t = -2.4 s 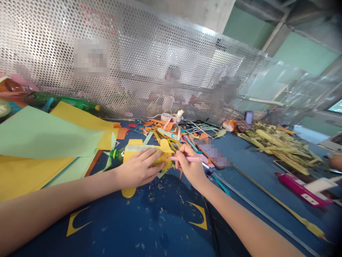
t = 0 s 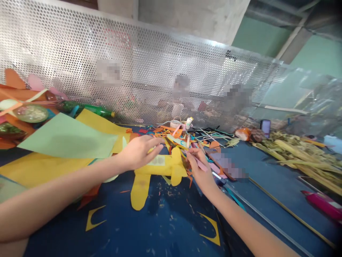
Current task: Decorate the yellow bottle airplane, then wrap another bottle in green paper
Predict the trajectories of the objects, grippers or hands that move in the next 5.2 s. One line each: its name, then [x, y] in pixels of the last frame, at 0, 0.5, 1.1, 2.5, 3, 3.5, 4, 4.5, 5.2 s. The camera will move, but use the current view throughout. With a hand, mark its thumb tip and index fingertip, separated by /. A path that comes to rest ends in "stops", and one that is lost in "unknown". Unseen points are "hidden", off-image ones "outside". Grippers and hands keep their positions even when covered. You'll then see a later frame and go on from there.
yellow bottle airplane: [156, 165] [153, 164] [139, 164] [157, 145] [158, 146] [156, 148] [155, 151] [154, 154] [153, 155]
pink pen: [199, 163] [200, 162] [195, 166] [182, 167] [180, 168] [182, 164] [173, 181] [178, 181] [180, 170]
left hand: [161, 148]/[165, 143] [161, 159]/[162, 154] [157, 156]/[161, 145] [144, 136]/[145, 136] [154, 146]/[152, 147] [165, 165]/[164, 164] [161, 183]/[158, 186] [161, 206]/[166, 182] [162, 208]/[167, 184]
right hand: [188, 154]/[189, 156] [190, 153]/[190, 155] [186, 159]/[185, 154] [172, 171]/[174, 166] [172, 172]/[172, 167] [176, 166]/[176, 161] [166, 187]/[164, 180] [172, 183]/[171, 181] [175, 164]/[180, 171]

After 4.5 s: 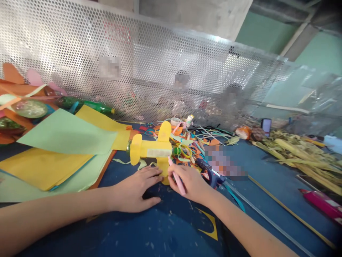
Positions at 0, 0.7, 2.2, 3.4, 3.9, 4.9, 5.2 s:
pink pen: [177, 178] [180, 167] [179, 171] [177, 169] [177, 169] [179, 170] [177, 170]
right hand: [171, 179]/[171, 178] [174, 161]/[179, 168] [174, 165]/[179, 172] [169, 164]/[173, 169] [170, 164]/[174, 170] [175, 165]/[179, 171] [171, 164]/[175, 171]

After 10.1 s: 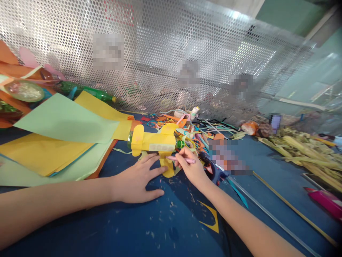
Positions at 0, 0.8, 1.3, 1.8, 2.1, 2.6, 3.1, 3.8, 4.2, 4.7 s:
right hand: [176, 154]/[180, 161] [176, 154]/[180, 160] [177, 154]/[181, 160] [176, 154]/[180, 160] [187, 148]/[185, 157] [177, 152]/[181, 158] [174, 154]/[178, 161] stops

